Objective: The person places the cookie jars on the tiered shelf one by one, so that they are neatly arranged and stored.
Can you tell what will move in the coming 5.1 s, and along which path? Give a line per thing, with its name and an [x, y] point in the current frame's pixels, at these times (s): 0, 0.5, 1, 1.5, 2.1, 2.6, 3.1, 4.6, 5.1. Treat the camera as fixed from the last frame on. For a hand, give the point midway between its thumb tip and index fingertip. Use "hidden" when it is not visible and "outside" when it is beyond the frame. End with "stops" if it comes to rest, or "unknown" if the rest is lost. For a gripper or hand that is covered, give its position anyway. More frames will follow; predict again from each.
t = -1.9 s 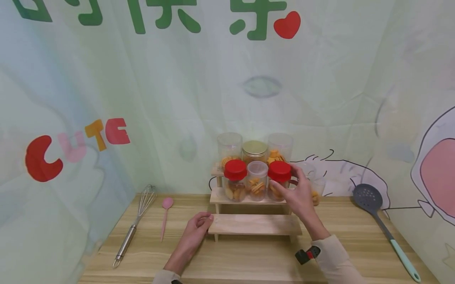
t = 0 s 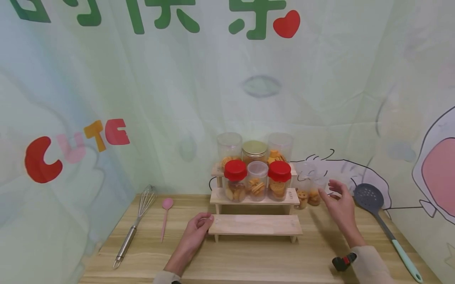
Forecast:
small clear cookie jar: [316, 192] [317, 191] [317, 191] [320, 195] [320, 200] [309, 200] [289, 207] [251, 210] [248, 209]
right hand: [315, 183] [311, 182] [311, 181] [314, 185] [313, 189] [300, 189] [282, 197] [243, 201] [240, 208]

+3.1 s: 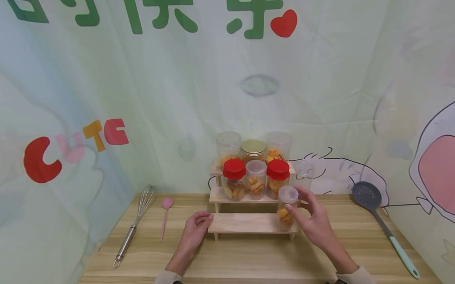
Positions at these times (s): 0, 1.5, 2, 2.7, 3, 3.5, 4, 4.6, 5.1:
small clear cookie jar: [287, 205] [250, 208] [247, 208] stops
large clear cookie jar: [301, 186] [301, 186] [301, 186] [301, 186] [301, 186] [301, 186] [301, 186] [303, 189] [308, 194]
right hand: [280, 195] [242, 200] [239, 207] [255, 200] [282, 190] [302, 177] [297, 174] [296, 176] [303, 182]

